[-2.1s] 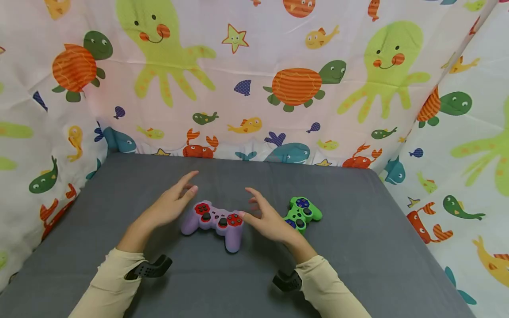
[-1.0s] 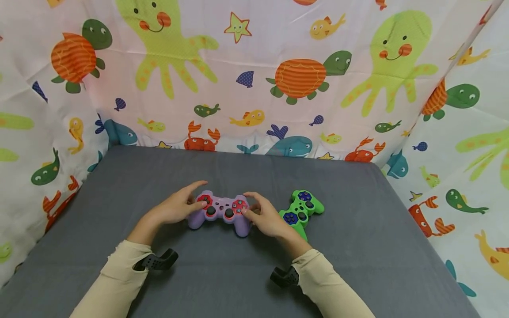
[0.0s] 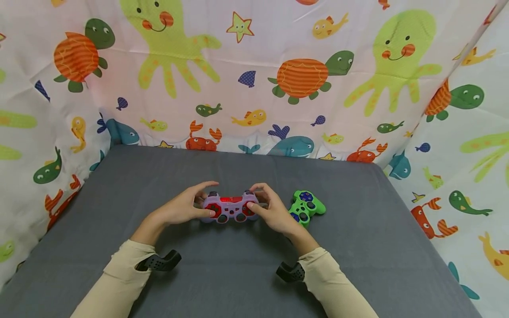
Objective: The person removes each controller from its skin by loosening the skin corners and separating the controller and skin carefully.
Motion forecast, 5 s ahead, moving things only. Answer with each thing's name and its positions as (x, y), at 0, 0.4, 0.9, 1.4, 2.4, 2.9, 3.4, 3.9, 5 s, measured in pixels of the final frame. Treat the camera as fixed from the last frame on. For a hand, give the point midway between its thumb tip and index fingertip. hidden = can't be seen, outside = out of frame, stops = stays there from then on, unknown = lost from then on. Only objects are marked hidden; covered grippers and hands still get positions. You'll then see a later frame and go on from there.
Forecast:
purple silicone controller skin: (231, 211) (231, 215) (230, 218) (231, 221) (232, 220) (235, 215) (234, 214) (231, 216) (231, 225)
left hand: (220, 196) (225, 198) (225, 204) (222, 208) (220, 204) (217, 204) (211, 204) (212, 204) (221, 209)
right hand: (251, 197) (248, 199) (244, 204) (244, 208) (245, 211) (250, 205) (250, 203) (246, 203) (244, 212)

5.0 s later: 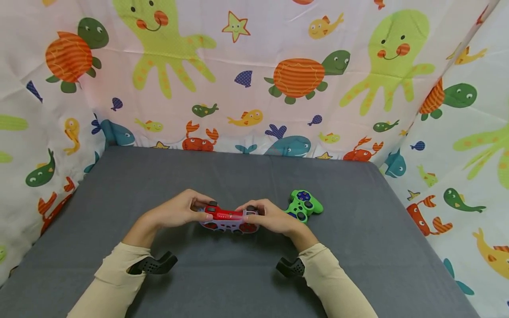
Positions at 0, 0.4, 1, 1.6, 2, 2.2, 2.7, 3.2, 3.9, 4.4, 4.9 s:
red game controller: (229, 218) (230, 220) (229, 223) (230, 215) (231, 210) (231, 209) (231, 209) (233, 208) (232, 204) (233, 200) (231, 195)
purple silicone controller skin: (229, 225) (229, 227) (229, 230) (230, 222) (232, 215) (231, 213) (231, 213) (233, 213) (232, 207) (233, 202) (231, 197)
left hand: (218, 209) (219, 211) (220, 218) (218, 209) (218, 202) (217, 201) (216, 198) (218, 197) (215, 194) (215, 199) (213, 194)
right hand: (241, 213) (245, 216) (251, 222) (256, 213) (256, 207) (257, 205) (256, 206) (259, 204) (258, 200) (255, 201) (255, 197)

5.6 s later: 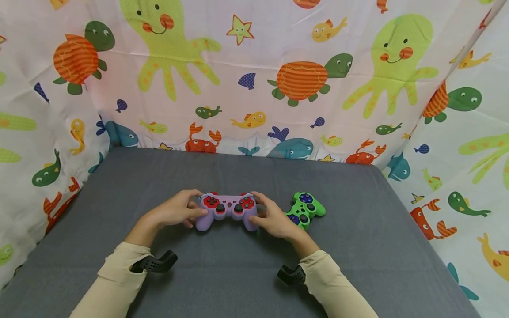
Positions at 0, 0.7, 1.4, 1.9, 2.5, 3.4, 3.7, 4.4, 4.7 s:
right hand: (252, 204) (248, 207) (248, 210) (250, 211) (250, 212) stops

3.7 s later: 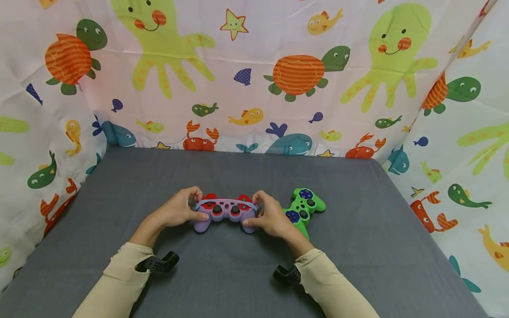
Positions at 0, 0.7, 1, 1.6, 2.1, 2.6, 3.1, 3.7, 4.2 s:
left hand: (207, 209) (207, 209) (207, 209) (207, 209) (217, 202) (219, 201) (219, 203) stops

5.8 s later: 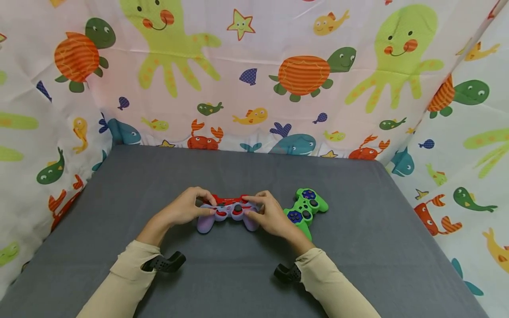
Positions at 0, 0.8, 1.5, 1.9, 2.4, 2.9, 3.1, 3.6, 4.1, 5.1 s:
red game controller: (230, 207) (230, 207) (229, 207) (229, 207) (229, 207) (230, 207) (229, 207) (228, 207) (230, 194) (232, 194)
purple silicone controller skin: (229, 212) (229, 212) (229, 213) (229, 214) (229, 213) (229, 213) (229, 212) (228, 212) (229, 198) (232, 197)
left hand: (218, 209) (219, 210) (218, 210) (218, 210) (216, 211) (217, 210) (217, 210) (211, 213) (214, 198) (213, 199)

